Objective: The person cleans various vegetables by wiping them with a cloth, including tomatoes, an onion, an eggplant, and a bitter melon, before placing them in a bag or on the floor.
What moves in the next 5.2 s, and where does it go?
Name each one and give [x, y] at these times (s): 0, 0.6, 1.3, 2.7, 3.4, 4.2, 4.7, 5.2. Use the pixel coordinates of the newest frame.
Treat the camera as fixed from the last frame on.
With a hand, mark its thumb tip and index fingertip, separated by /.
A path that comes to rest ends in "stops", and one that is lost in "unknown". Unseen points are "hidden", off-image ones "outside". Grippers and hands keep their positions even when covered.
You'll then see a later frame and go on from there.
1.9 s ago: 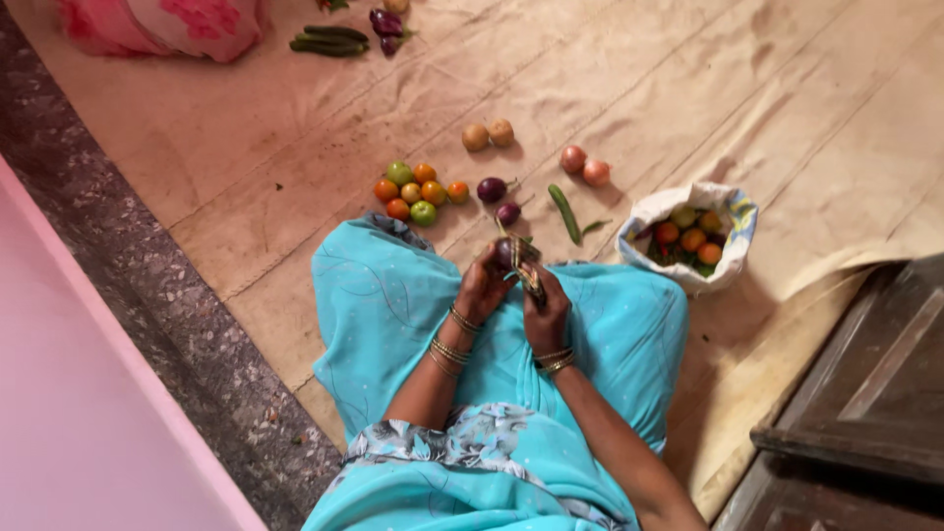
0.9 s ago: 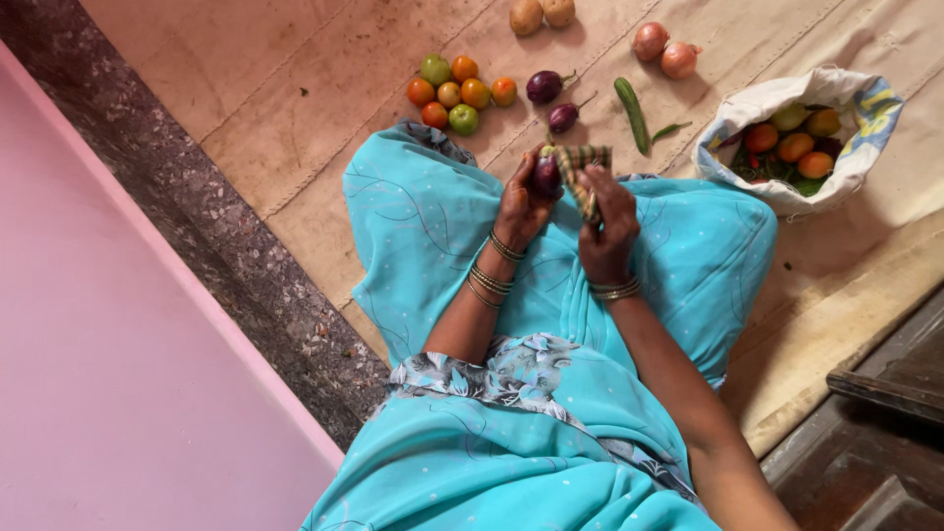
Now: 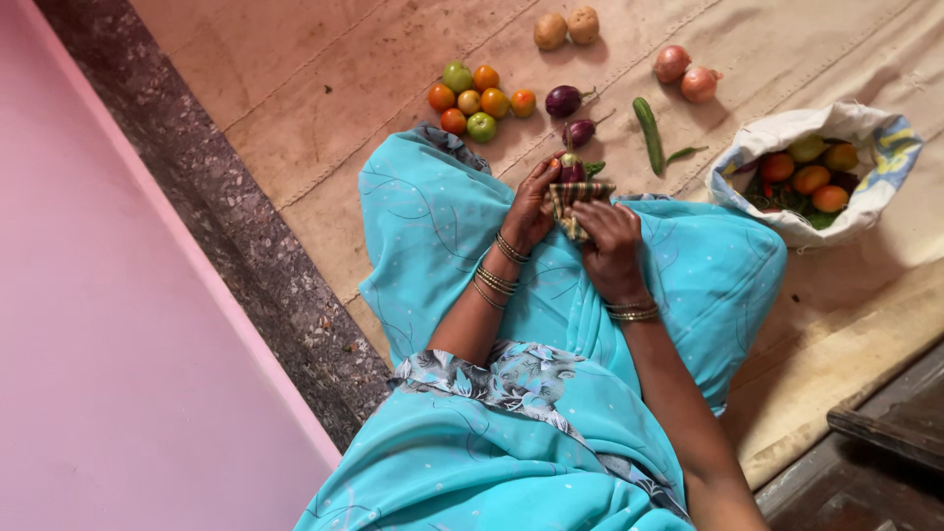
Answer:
checkered cloth: [577, 202] [594, 188] [580, 192] [578, 197] [587, 197] [581, 202] [610, 192] [574, 209]
right hand: [594, 233]/[573, 206] [608, 215]/[596, 192] [596, 221]/[578, 196] [591, 224]/[578, 201] [597, 221]/[586, 198] [592, 223]/[580, 203] [620, 213]/[616, 189] [589, 228]/[576, 207]

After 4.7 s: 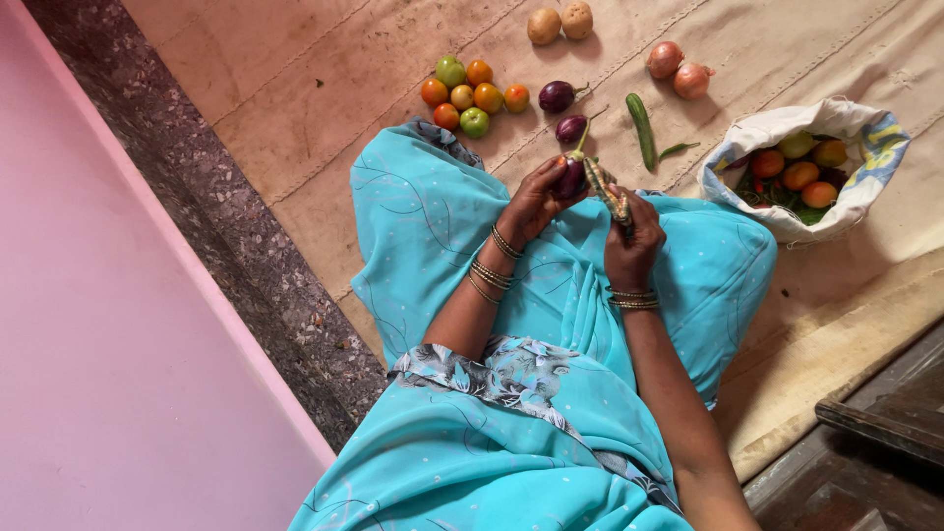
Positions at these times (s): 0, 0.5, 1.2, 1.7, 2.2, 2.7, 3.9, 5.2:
checkered cloth: [605, 189] [569, 206] [576, 202] [578, 203] [587, 198] [586, 200] [578, 200] [605, 206]
left hand: [557, 162]/[574, 157] [538, 155]/[561, 154] [549, 164]/[564, 157] [546, 162]/[570, 170] [560, 170]/[571, 159] [560, 173]/[569, 163] [549, 164]/[570, 170] [545, 169]/[564, 173]
right hand: [615, 211]/[611, 186] [584, 225]/[570, 204] [592, 222]/[580, 199] [587, 225]/[576, 201] [599, 219]/[592, 195] [599, 220]/[591, 196] [588, 221]/[581, 198] [612, 225]/[609, 199]

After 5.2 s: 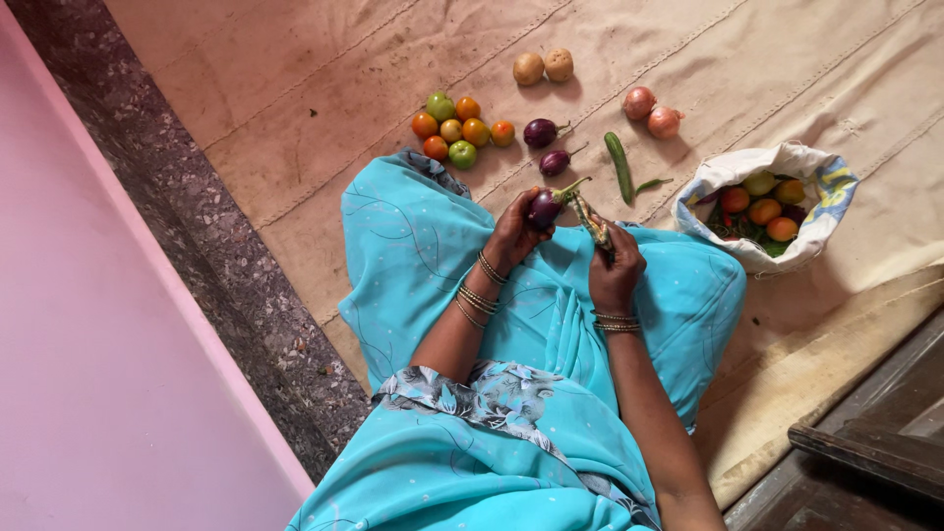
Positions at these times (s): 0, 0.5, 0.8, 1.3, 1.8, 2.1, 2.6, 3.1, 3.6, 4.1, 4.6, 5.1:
checkered cloth: [592, 223] [591, 214] [550, 227] [575, 215] [576, 221] [558, 226] [571, 220] stops
right hand: [598, 240]/[595, 215] [595, 234]/[592, 211] [562, 246]/[551, 226] [588, 238]/[579, 214] [586, 243]/[578, 219] [574, 249]/[559, 228] [584, 240]/[576, 218] [581, 242]/[572, 221] [575, 247]/[561, 223] [577, 242]/[567, 220] [581, 242]/[573, 217] [581, 242]/[574, 219]

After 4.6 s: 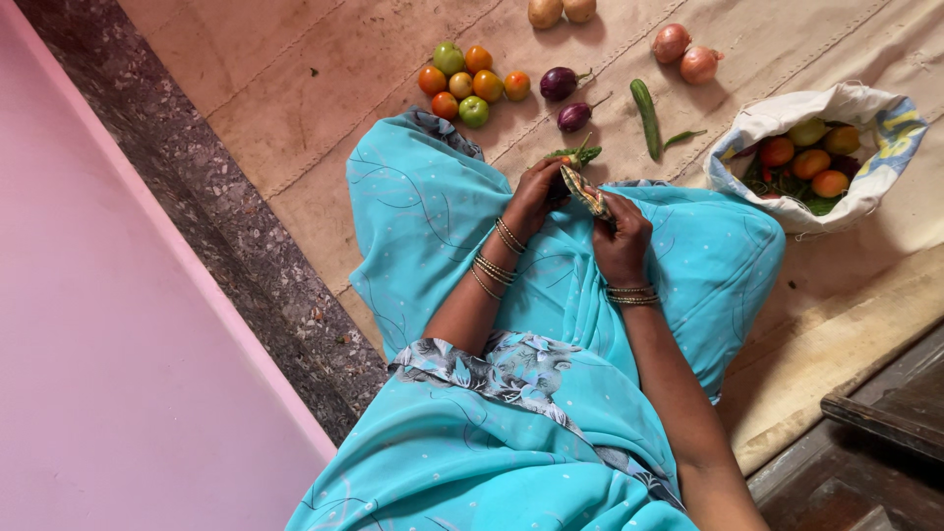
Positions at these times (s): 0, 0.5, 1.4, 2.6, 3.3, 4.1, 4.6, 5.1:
right hand: [599, 212]/[591, 185] [599, 211]/[592, 186] [598, 211]/[591, 187] [589, 214]/[583, 191] [581, 219]/[573, 196] stops

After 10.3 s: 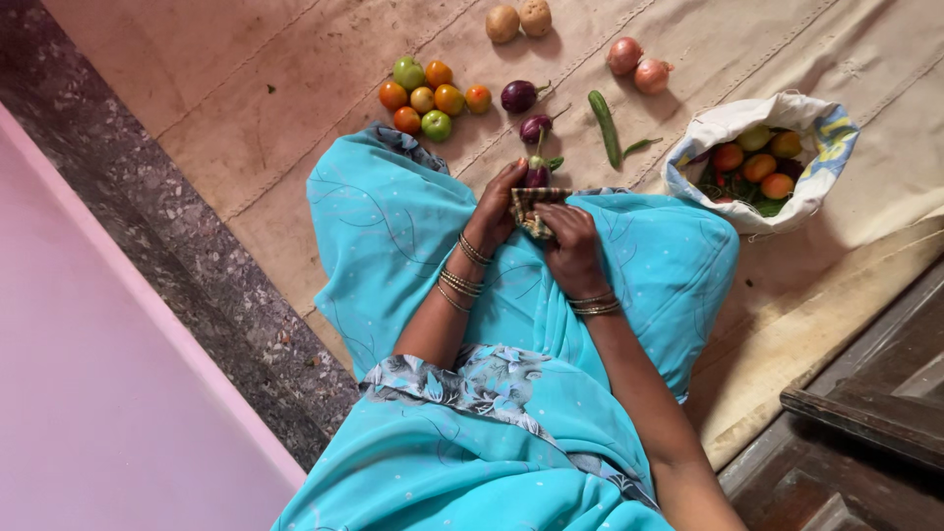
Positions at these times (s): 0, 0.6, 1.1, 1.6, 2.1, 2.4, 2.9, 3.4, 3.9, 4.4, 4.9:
checkered cloth: [534, 207] [549, 183] [563, 190] [558, 198] [540, 210] [593, 191] [583, 196] [552, 203] [552, 193] [569, 198] [545, 198]
right hand: [552, 229]/[538, 208] [565, 214]/[546, 187] [574, 221]/[559, 192] [572, 227]/[556, 199] [564, 241]/[535, 213] [592, 219]/[583, 186] [588, 223]/[572, 192] [572, 229]/[554, 204] [564, 220]/[545, 195] [580, 231]/[562, 198] [560, 227]/[537, 201]

